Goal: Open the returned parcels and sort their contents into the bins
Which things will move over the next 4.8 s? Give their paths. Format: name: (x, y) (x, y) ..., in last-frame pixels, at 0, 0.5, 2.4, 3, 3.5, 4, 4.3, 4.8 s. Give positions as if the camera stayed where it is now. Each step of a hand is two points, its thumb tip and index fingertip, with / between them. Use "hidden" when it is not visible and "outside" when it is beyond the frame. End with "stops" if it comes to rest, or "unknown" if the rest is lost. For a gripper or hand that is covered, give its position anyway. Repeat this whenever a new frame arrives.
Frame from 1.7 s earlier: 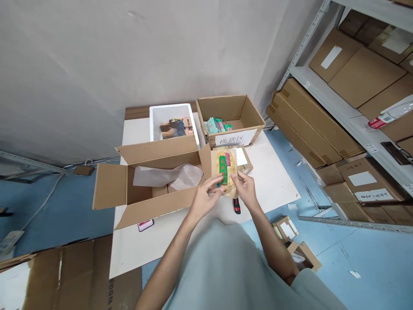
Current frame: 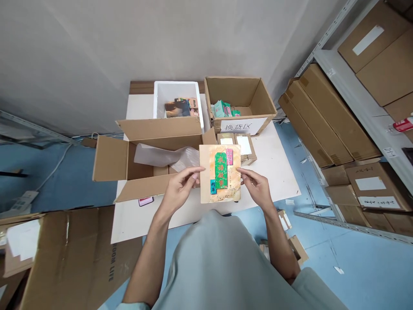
yellow paperback book: (220, 174) (225, 163) (184, 108) stops
large open cardboard box with foam wrap: (160, 160) (160, 160) (168, 157) (212, 149) (346, 258) (302, 285) (291, 279) (291, 279)
right hand: (241, 175)/(235, 170) (239, 171)/(239, 176) (192, 161)/(199, 156) (334, 282)/(310, 225) outside outside/(333, 300) (283, 223)/(280, 218) (225, 171)/(225, 175)

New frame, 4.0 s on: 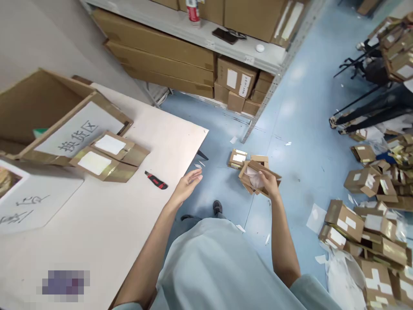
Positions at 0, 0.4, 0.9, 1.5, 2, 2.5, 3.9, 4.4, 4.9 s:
long taped cardboard parcel: (119, 149) (119, 149) (119, 149) (118, 149) (126, 148) (94, 202) (96, 250) (101, 247) (111, 243)
left hand: (205, 176)/(203, 170) (121, 204)/(133, 195) (29, 258)/(59, 240) (31, 230)/(57, 222) (60, 199)/(74, 196) (73, 227)/(40, 222) (97, 274)/(85, 265) (96, 271)/(87, 268) (84, 275)/(101, 264)
right hand: (258, 171)/(257, 170) (179, 169)/(184, 167) (94, 189)/(110, 190) (118, 153)/(130, 159) (130, 154)/(139, 160) (103, 185)/(127, 188) (87, 240)/(112, 234) (106, 247)/(110, 227) (118, 223)/(124, 216)

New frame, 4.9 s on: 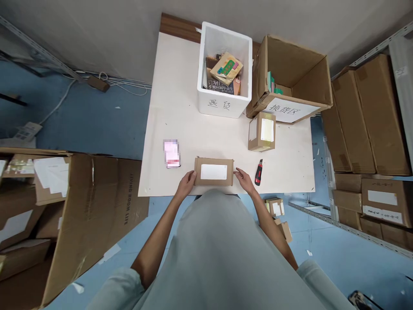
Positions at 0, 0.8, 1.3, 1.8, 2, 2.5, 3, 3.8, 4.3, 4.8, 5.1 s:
long taped cardboard parcel: (214, 171) (218, 169) (224, 168) (226, 168) (219, 169) (208, 171) (218, 177) (230, 170) stops
small cardboard parcel with yellow tape: (262, 132) (262, 132) (262, 132) (262, 132) (262, 132) (262, 132) (262, 132) (262, 132) (262, 130) (245, 129) (245, 127)
left hand: (195, 172)/(195, 171) (194, 172)/(198, 167) (209, 179)/(209, 170) (219, 183)/(220, 170) (206, 180)/(205, 170) (185, 173)/(185, 171) (200, 184)/(196, 180) (211, 160)/(208, 158) (261, 148)/(258, 142) (243, 145)/(239, 142) (214, 153)/(211, 150)
right hand: (234, 173)/(233, 169) (236, 174)/(234, 171) (240, 173)/(240, 172) (244, 173)/(243, 173) (235, 174)/(237, 173) (217, 176)/(218, 176) (235, 181)/(236, 184) (252, 164)/(254, 163) (266, 141)/(269, 141) (252, 143)/(253, 139) (256, 166)/(264, 162)

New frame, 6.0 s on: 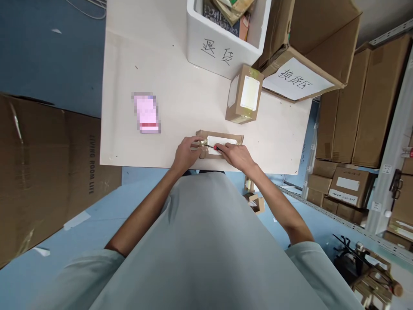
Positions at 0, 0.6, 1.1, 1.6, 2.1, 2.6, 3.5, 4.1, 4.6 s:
red and black utility knife: (219, 148) (215, 146) (247, 150) (254, 155) (247, 150) (242, 153) (239, 150) (241, 157) (238, 157)
left hand: (203, 147)/(203, 140) (201, 148)/(202, 140) (201, 147)/(202, 140) (202, 147)/(201, 140) (196, 148)/(197, 138) (233, 142)/(237, 134) (230, 142)/(235, 134) (233, 142)/(236, 137) (198, 133)/(196, 130)
right hand: (219, 150)/(217, 146) (222, 148)/(214, 144) (244, 150)/(236, 148) (248, 154)/(245, 152) (244, 151)/(241, 147) (239, 156)/(238, 148) (239, 154)/(237, 150) (240, 161)/(238, 160) (237, 159)/(237, 153)

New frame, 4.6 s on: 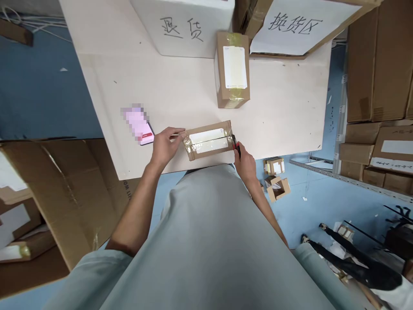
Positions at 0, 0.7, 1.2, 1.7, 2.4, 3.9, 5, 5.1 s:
long taped cardboard parcel: (208, 140) (220, 139) (193, 149) (201, 143) (201, 143) (201, 145) stops
red and black utility knife: (237, 147) (248, 142) (233, 148) (229, 149) (228, 146) (224, 149) (219, 154) (208, 155)
left hand: (186, 133)/(186, 129) (215, 162)/(193, 134) (213, 162)/(205, 136) (216, 143)/(216, 136) (213, 144)/(214, 138) (213, 141)/(215, 138) (170, 145)/(171, 130) (165, 151)/(162, 136)
right hand: (237, 150)/(237, 143) (248, 143)/(247, 136) (231, 151)/(230, 141) (229, 153)/(227, 140) (235, 161)/(231, 143) (230, 157)/(226, 141) (220, 160)/(219, 150) (209, 163)/(208, 154)

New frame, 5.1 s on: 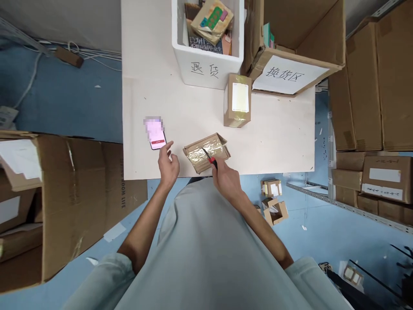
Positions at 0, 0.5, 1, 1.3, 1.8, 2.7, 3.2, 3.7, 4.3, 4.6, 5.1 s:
long taped cardboard parcel: (206, 152) (214, 152) (226, 149) (222, 154) (223, 154) (223, 154) (222, 154) (225, 150) stops
red and black utility knife: (212, 160) (215, 159) (250, 166) (246, 168) (219, 156) (261, 162) (261, 151) (251, 157) (248, 152) (247, 152) (250, 157)
left hand: (175, 154)/(175, 142) (195, 161)/(193, 155) (207, 151)/(207, 150) (202, 157)/(201, 153) (204, 157)/(206, 149) (204, 156)/(206, 149) (206, 160)/(205, 152) (236, 150)/(237, 138) stops
right hand: (212, 166)/(212, 160) (207, 168)/(218, 152) (243, 157)/(245, 165) (242, 160)/(243, 164) (221, 158)/(218, 155) (255, 161)/(250, 159) (256, 152)/(251, 152) (252, 159)/(248, 154) (251, 153)/(246, 151) (250, 153)/(246, 153) (248, 151)/(243, 153)

